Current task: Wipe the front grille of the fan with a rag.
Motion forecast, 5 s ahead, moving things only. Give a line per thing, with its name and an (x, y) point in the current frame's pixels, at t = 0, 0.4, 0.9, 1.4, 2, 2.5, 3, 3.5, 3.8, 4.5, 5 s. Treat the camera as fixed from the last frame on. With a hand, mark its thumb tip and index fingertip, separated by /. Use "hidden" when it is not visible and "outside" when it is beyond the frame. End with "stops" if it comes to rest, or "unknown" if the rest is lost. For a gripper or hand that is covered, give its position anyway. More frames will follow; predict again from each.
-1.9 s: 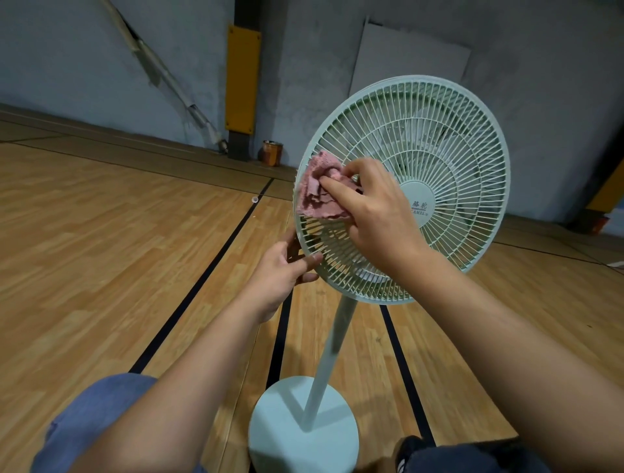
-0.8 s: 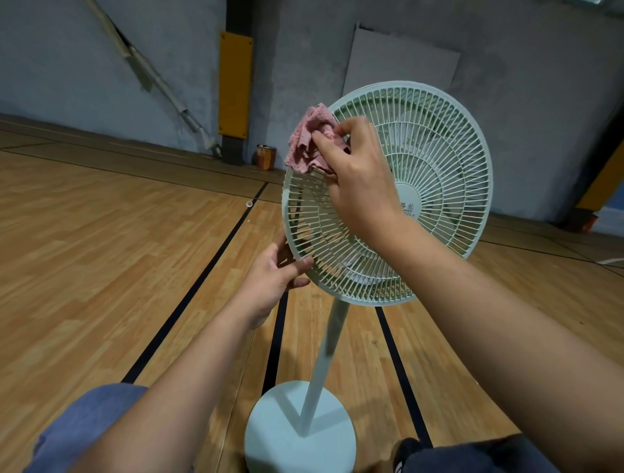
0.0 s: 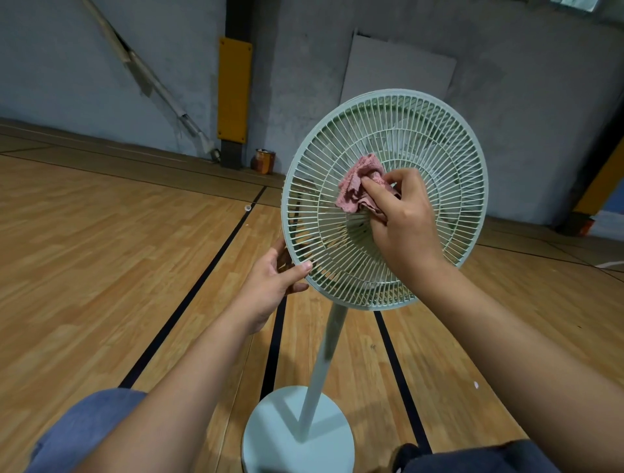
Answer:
pink rag: (361, 185) (321, 131) (370, 183) (361, 152) (358, 135) (380, 179) (379, 92) (385, 168) (389, 162) (397, 125) (395, 162)
right hand: (381, 212)/(374, 180) (350, 158)/(336, 124) (386, 207)/(382, 179) (382, 180)/(376, 149) (385, 168)/(373, 132) (392, 212)/(392, 177) (398, 123)/(393, 95) (397, 199)/(398, 170) (401, 189)/(400, 162) (409, 154)/(406, 134) (408, 185)/(405, 160)

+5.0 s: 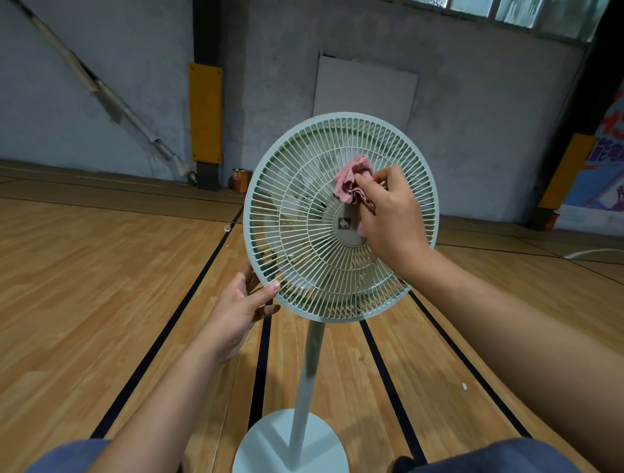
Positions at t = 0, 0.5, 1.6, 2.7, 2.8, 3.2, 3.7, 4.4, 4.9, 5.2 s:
pink rag: (352, 180) (363, 121) (290, 114) (349, 106) (357, 107) (395, 123) (374, 112) (310, 117) (420, 146) (439, 202)
left hand: (277, 284)/(272, 259) (278, 287)/(272, 263) (274, 273)/(271, 260) stops
right hand: (367, 202)/(362, 178) (379, 149)/(374, 139) (322, 127)/(301, 106) (384, 128)/(373, 125) (387, 127)/(380, 125) (410, 140)/(414, 137) (394, 136)/(387, 131) (337, 131)/(315, 103) (429, 164)/(424, 158) (441, 212)/(442, 218)

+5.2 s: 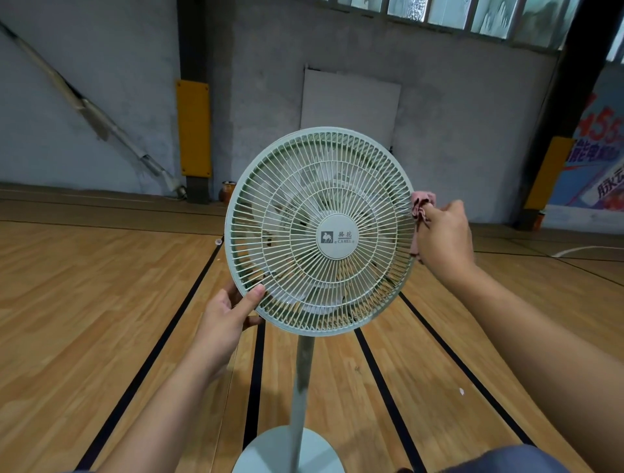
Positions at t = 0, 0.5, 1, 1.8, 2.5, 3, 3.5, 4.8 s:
pink rag: (421, 210) (403, 163) (419, 189) (422, 241) (423, 237) (380, 319) (397, 310) (323, 364)
right hand: (423, 220)/(425, 225) (413, 179)/(412, 178) (420, 201)/(418, 199) (421, 253)/(422, 241) (421, 248)/(418, 243) (389, 316)/(387, 315) (402, 302)/(402, 301) (327, 339)/(327, 345)

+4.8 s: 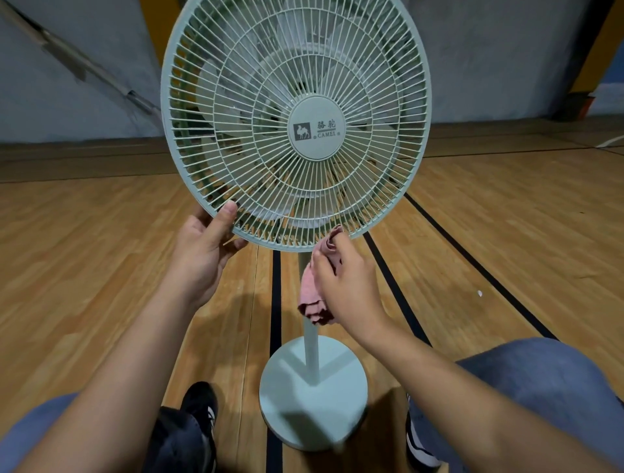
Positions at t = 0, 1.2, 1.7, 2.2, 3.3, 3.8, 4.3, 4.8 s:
pink rag: (318, 278) (306, 276) (273, 281) (340, 274) (300, 306) (288, 271) (285, 261) (193, 192)
left hand: (229, 204)/(235, 199) (238, 206)/(236, 198) (241, 207)/(238, 202) (242, 206)/(239, 203) (290, 290)/(294, 299) (264, 259)/(275, 250) (277, 256)/(264, 248) (193, 188)/(177, 179)
right hand: (320, 252)/(320, 258) (310, 250)/(311, 252) (270, 255)/(276, 257) (341, 251)/(339, 251) (333, 275)/(328, 280) (353, 213)/(359, 198) (353, 216)/(355, 202) (358, 217)/(357, 204)

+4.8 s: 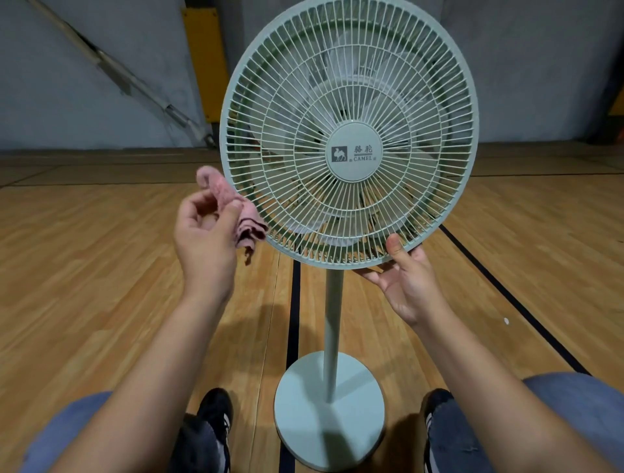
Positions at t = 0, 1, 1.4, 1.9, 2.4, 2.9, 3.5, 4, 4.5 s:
pink rag: (235, 208) (275, 260) (219, 135) (224, 86) (260, 243) (217, 124) outside (238, 36) (220, 178)
left hand: (235, 204)/(222, 195) (271, 250)/(261, 243) (223, 131)/(219, 122) (227, 87)/(225, 78) (249, 230)/(248, 234) (218, 119)/(218, 114) outside (236, 51)/(243, 46) (223, 179)/(223, 187)

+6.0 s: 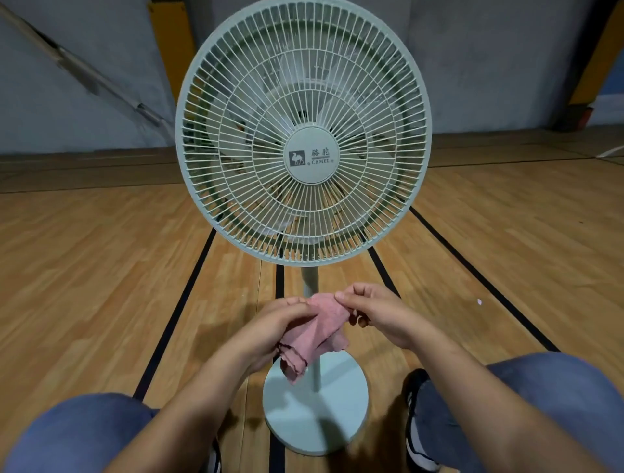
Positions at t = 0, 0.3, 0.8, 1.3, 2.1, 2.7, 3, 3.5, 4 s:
pink rag: (314, 333) (316, 334) (335, 349) (337, 356) (324, 375) (347, 328) (402, 304) (553, 291) (561, 400)
left hand: (319, 310)/(320, 313) (317, 318)/(314, 321) (320, 327)/(326, 300) (328, 339)/(314, 342) (307, 349)/(319, 352) (346, 328)/(345, 320) (388, 317)/(395, 313) (510, 279)/(514, 279) (514, 376)/(524, 374)
right hand: (335, 294)/(343, 307) (336, 295)/(343, 302) (335, 322)/(339, 319) (345, 328)/(349, 324) (319, 345)/(328, 353) (357, 298)/(365, 308) (428, 273)/(430, 283) (615, 305)/(619, 310) (616, 431)/(611, 428)

